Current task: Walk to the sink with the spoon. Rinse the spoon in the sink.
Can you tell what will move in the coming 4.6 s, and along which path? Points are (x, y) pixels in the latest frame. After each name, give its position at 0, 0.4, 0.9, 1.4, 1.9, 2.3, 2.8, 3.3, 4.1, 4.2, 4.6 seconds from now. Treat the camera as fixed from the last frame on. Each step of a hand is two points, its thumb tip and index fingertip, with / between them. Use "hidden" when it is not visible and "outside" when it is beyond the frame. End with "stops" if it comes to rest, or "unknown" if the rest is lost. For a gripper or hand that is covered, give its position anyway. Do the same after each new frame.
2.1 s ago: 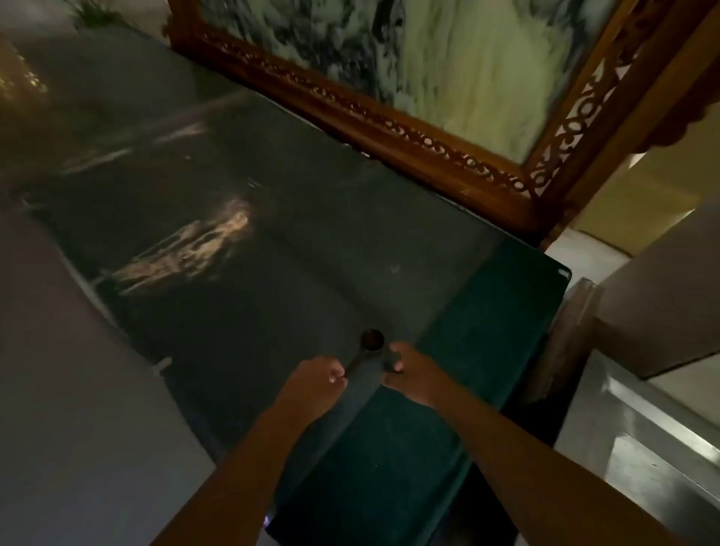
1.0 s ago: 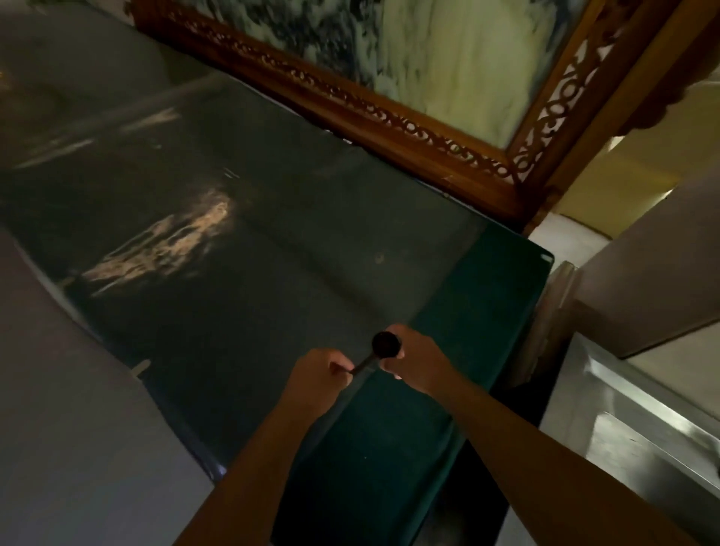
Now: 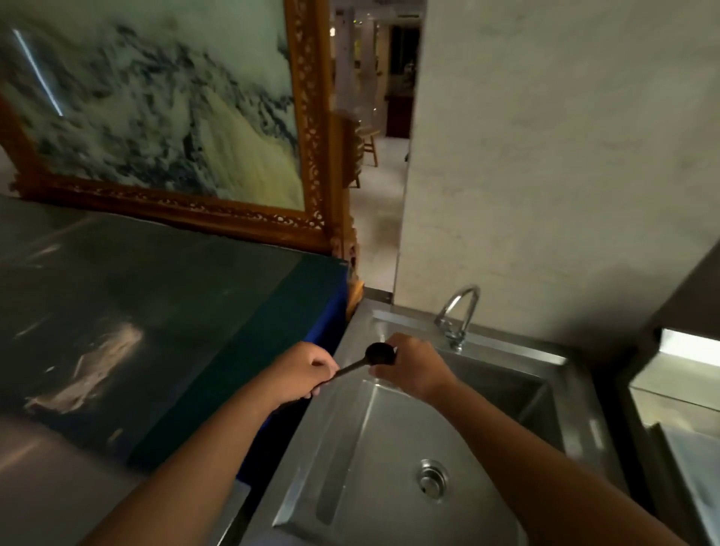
dark long-handled measuring spoon: (350, 368) (440, 364) (434, 349) (425, 346) (429, 358) (423, 355) (423, 355) (422, 360) (428, 352) (430, 351) (435, 342)
small metal faucet lever: (443, 325) (443, 325) (443, 325) (443, 325) (443, 325) (447, 324) (451, 322) (451, 321) (451, 313) stops
left hand: (328, 370)/(338, 379) (428, 358)/(440, 366) (437, 340)/(443, 349) (433, 342)/(432, 347) (429, 356)/(429, 363) (429, 346)/(428, 357) (428, 344)/(428, 357) (426, 349)/(424, 364) (444, 328)/(444, 344) (447, 324)/(447, 341) (442, 328)/(446, 337)
right hand: (372, 369)/(383, 353) (472, 368)/(483, 357) (458, 353)/(464, 337) (442, 353)/(453, 335) (455, 335)/(471, 329) (453, 325)/(456, 328) (456, 327)/(456, 331) (455, 319)/(457, 324) (458, 322)/(444, 325) (460, 316)/(442, 324) (461, 309)/(445, 313)

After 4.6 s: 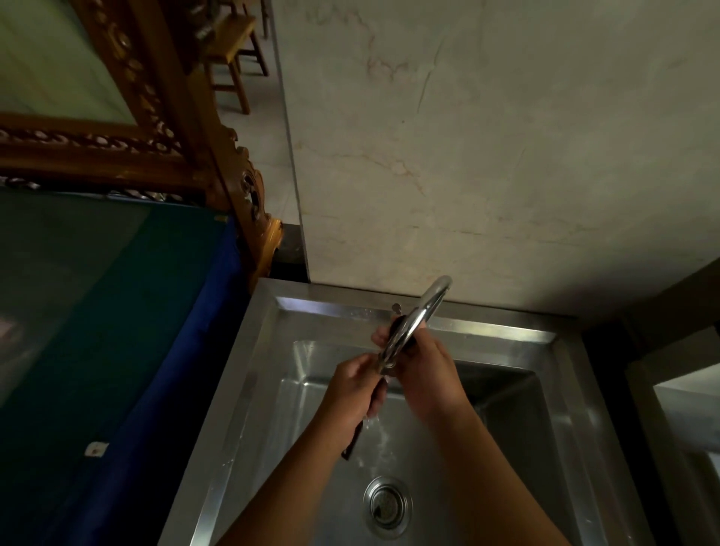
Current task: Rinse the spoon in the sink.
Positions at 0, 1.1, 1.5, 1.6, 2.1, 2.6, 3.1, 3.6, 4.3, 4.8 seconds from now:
dark long-handled measuring spoon: (375, 390) (381, 380) (361, 424) (360, 424) (345, 416) (348, 381) (361, 422) (354, 431) (373, 414) (362, 404)
left hand: (384, 357)/(393, 377) (380, 380)/(386, 398) (372, 406)/(378, 417) (369, 414)/(374, 424) (340, 416)/(351, 429) (339, 377)/(334, 394) (354, 423)/(363, 432) (354, 426)/(370, 443) (361, 419)/(361, 447) (359, 410)/(340, 431)
right hand: (417, 321)/(389, 323) (428, 318)/(407, 306) (394, 350)/(371, 350) (380, 365)/(364, 361) (382, 388)/(369, 384) (384, 365)/(381, 351) (381, 387)/(373, 373) (349, 374)/(354, 376) (390, 368)/(387, 377) (391, 364)/(379, 363)

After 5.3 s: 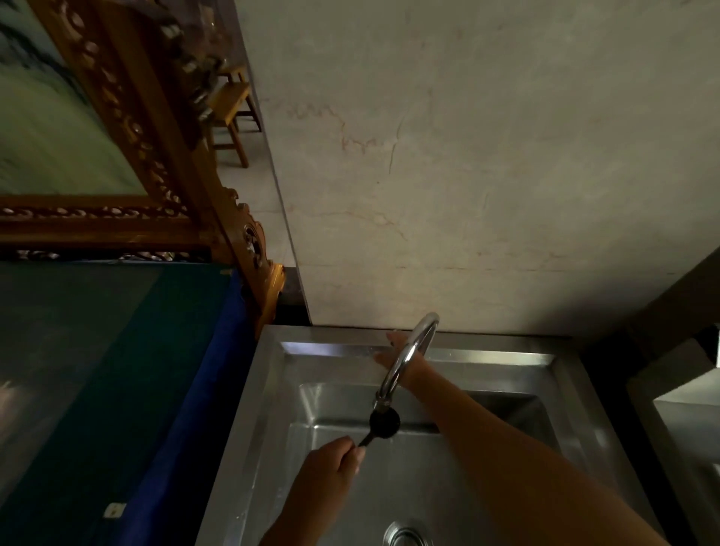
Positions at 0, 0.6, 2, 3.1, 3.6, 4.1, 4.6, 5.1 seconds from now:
dark long-handled measuring spoon: (364, 444) (371, 444) outside outside outside outside outside outside
small metal faucet lever: (394, 346) hidden hidden hidden hidden hidden (403, 407) (403, 407)
left hand: (359, 449)/(351, 471) (368, 447)/(358, 470) outside outside outside outside outside outside
right hand: (377, 357)/(390, 338) (389, 380)/(390, 362) outside outside outside outside outside outside

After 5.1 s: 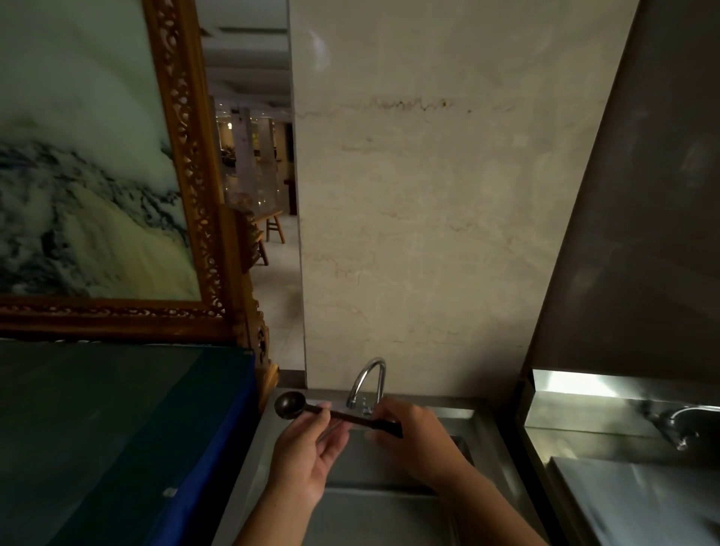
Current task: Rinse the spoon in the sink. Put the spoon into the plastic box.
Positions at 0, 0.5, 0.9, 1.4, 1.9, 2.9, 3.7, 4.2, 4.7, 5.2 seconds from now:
dark long-handled measuring spoon: (338, 415) (273, 422) (139, 505) outside hidden hidden hidden hidden hidden hidden
left hand: (330, 418)/(335, 412) (264, 422)/(270, 412) (125, 509)/(133, 495) outside unknown
right hand: (373, 433)/(372, 423) (308, 433)/(308, 424) (191, 499)/(188, 485) outside unknown

